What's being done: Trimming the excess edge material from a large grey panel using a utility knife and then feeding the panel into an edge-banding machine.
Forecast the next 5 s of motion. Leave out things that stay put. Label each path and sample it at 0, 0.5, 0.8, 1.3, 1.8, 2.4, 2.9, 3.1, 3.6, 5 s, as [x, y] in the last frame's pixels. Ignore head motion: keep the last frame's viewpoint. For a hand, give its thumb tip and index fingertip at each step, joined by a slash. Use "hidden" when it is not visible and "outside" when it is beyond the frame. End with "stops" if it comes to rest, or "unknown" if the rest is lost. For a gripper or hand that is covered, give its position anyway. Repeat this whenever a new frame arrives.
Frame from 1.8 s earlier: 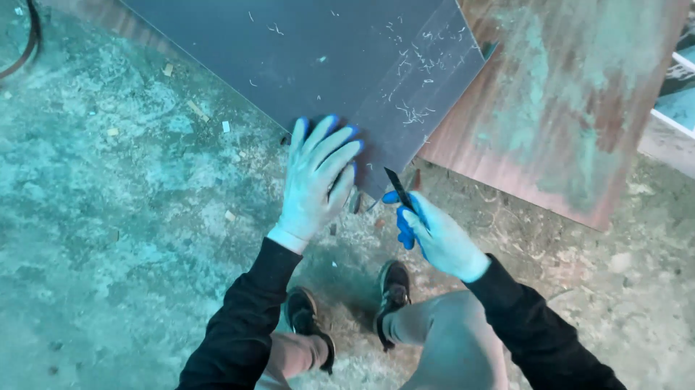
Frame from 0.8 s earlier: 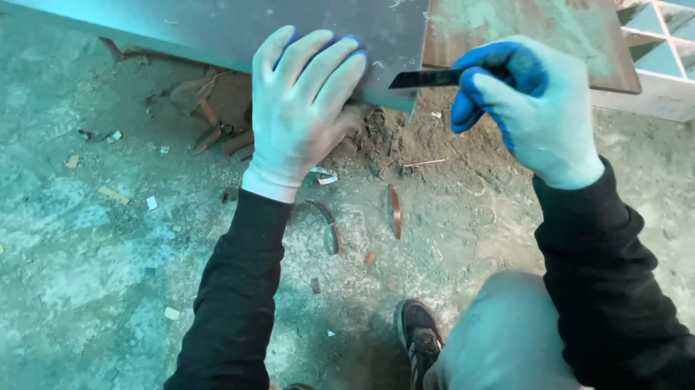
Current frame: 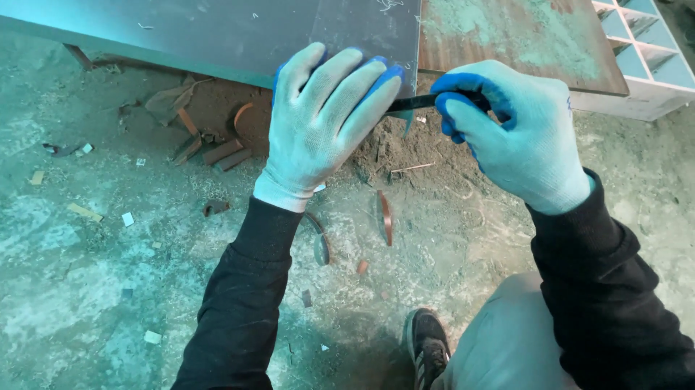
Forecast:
large grey panel: [250, 30] [272, 45] [278, 46] [282, 51] [285, 55] [290, 58] [291, 50] [279, 43] [235, 32] [259, 49]
black utility knife blade: [424, 102] [426, 104] [428, 106] [429, 106] [432, 109] [435, 113] [444, 121] [504, 91] [426, 101] [425, 98]
left hand: [389, 83]/[395, 74] [399, 106]/[403, 83] [403, 106]/[406, 91] [400, 113]/[408, 95] [404, 117]/[410, 95] [404, 116]/[413, 96] [391, 106]/[407, 83] [383, 83]/[386, 80] [400, 120]/[368, 59] [390, 103]/[399, 80]
right hand: [444, 94]/[438, 86] [441, 96]/[439, 85] [446, 96]/[442, 87] [458, 93]/[439, 94] [465, 96]/[444, 97] [468, 104]/[444, 103] [488, 124]/[472, 117] [545, 96]/[524, 98] [469, 96]/[456, 97] [447, 87]/[442, 87]

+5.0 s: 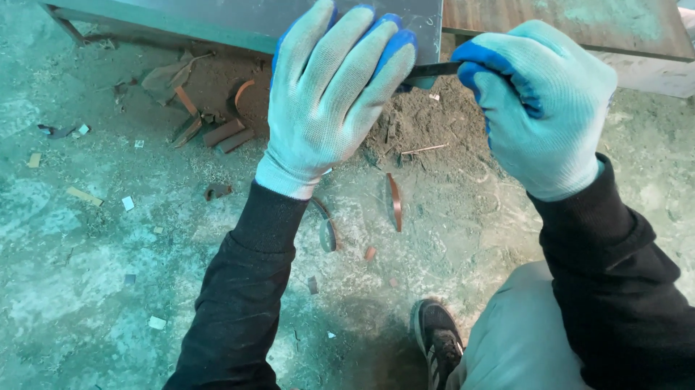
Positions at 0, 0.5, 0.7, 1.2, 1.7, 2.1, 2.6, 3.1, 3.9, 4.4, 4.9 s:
large grey panel: [250, 15] [257, 19] [258, 22] [262, 26] [263, 22] [234, 5] outside [95, 8] [20, 39] [55, 74] [86, 80]
black utility knife blade: [440, 69] [444, 72] [444, 75] [445, 79] [443, 87] [586, 14] [509, 3] [471, 5] outside outside outside
left hand: [399, 75]/[410, 47] [402, 76]/[415, 47] [401, 81]/[417, 48] [403, 85]/[422, 48] [411, 80]/[425, 46] [424, 93]/[395, 37] [412, 72]/[421, 67] [144, 249]/[143, 240] [270, 114]/[281, 23] [277, 47]/outside [300, 29]/outside
right hand: [468, 55]/[461, 55] [476, 60]/[462, 60] [478, 60]/[463, 68] [485, 73]/[464, 74] [479, 92]/[457, 112] [621, 42]/[598, 35] [542, 32]/[528, 36] [503, 39]/[491, 39] [360, 6]/[366, 24] outside outside

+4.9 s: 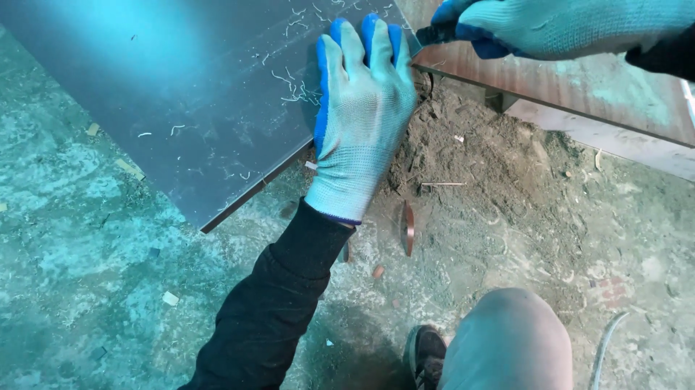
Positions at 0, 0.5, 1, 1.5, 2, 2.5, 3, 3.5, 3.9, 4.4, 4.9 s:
large grey panel: [201, 76] [204, 82] [205, 86] [171, 77] [156, 62] [70, 67] [35, 78] [37, 100] [29, 108] [31, 114] [37, 121]
black utility knife blade: [438, 35] [442, 42] [440, 52] [444, 52] [447, 52] [315, 56] [277, 79] [273, 51] [274, 52] [276, 54] hidden
left hand: [380, 66]/[398, 26] [388, 65]/[401, 26] [396, 67]/[409, 32] [400, 53]/[413, 6] [315, 95]/[359, 41] [219, 88]/[253, 71] [202, 101]/[224, 43] [236, 86]/[244, 38] [229, 88]/[263, 41] [248, 64]/[278, 40] [246, 61]/[280, 39]
right hand: [466, 25]/[437, 38] [485, 57]/[440, 24] [468, 78]/[442, 34] [438, 97]/[432, 55] [459, 91]/[471, 36] [326, 91]/[308, 99] [297, 67]/[273, 95] [283, 75]/[255, 63] [281, 70]/[255, 61] [284, 77]/[249, 42] [283, 71]/[253, 53]

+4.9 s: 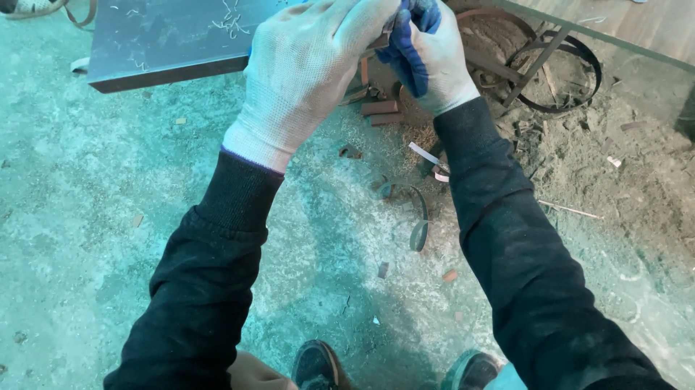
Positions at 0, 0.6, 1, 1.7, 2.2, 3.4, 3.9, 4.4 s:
large grey panel: [195, 30] [194, 33] [192, 32] [208, 3] [208, 3] [193, 26] [188, 29] [194, 30]
left hand: [365, 9]/outside [367, 19]/outside [372, 36]/[400, 13] [399, 26]/outside [374, 59]/outside [368, 15]/outside [378, 20]/outside [383, 29]/outside
right hand: [400, 25]/[379, 8] [398, 25]/[387, 9] [399, 37]/[387, 17] [402, 66]/[384, 51] [395, 28]/[382, 27] [404, 25]/outside [404, 28]/outside [407, 26]/[398, 15]

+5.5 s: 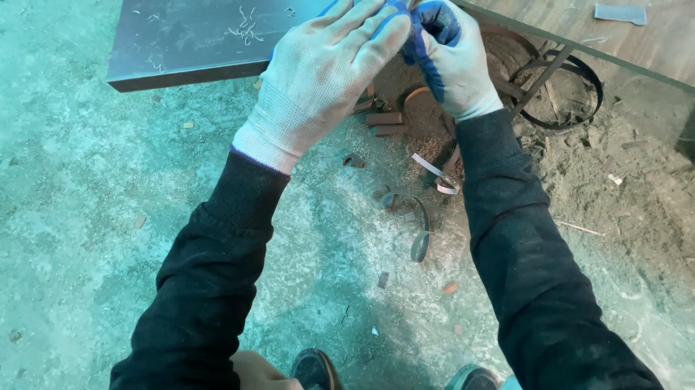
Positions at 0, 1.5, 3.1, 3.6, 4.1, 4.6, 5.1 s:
large grey panel: [212, 32] [213, 20] outside outside [311, 29] outside outside
black utility knife blade: hidden [389, 100] [559, 174] [469, 127] [402, 92] [351, 136] [586, 299]
left hand: [384, 46]/[406, 19] [398, 57]/[369, 6] [227, 128]/[208, 137] [262, 137]/[272, 171] [181, 204]/[194, 245] [141, 52]/[123, 42] [253, 83]/[237, 85]
right hand: [410, 36]/[407, 33] [402, 93]/[397, 105] [581, 194]/[556, 206] unknown

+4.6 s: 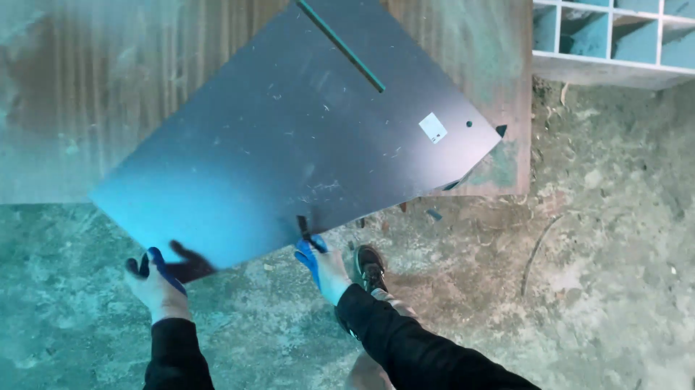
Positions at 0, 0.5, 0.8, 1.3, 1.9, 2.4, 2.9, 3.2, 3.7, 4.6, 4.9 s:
large grey panel: [309, 135] [284, 122] [333, 150] stops
black utility knife blade: [306, 231] [430, 240] [458, 243] [429, 265] [435, 187] [421, 200] [411, 195] [426, 201] [430, 197] [437, 194] [437, 194]
left hand: [150, 257]/[129, 258] [225, 225]/[215, 230] [179, 205]/[195, 198] outside [402, 207]/[388, 195] [391, 186]/[394, 191] [394, 187]/[396, 193] [398, 221]/[395, 208] [397, 217]/[387, 214] [407, 222]/[403, 218] [407, 223]/[403, 219]
right hand: [306, 242]/[301, 236] [426, 248]/[422, 248] [458, 253]/[449, 251] [428, 277]/[422, 271] [432, 196]/[425, 192] [420, 211]/[414, 200] [409, 207]/[404, 197] [423, 208]/[417, 200] [414, 193]/[421, 196] [420, 189]/[428, 193] [420, 188]/[428, 194]

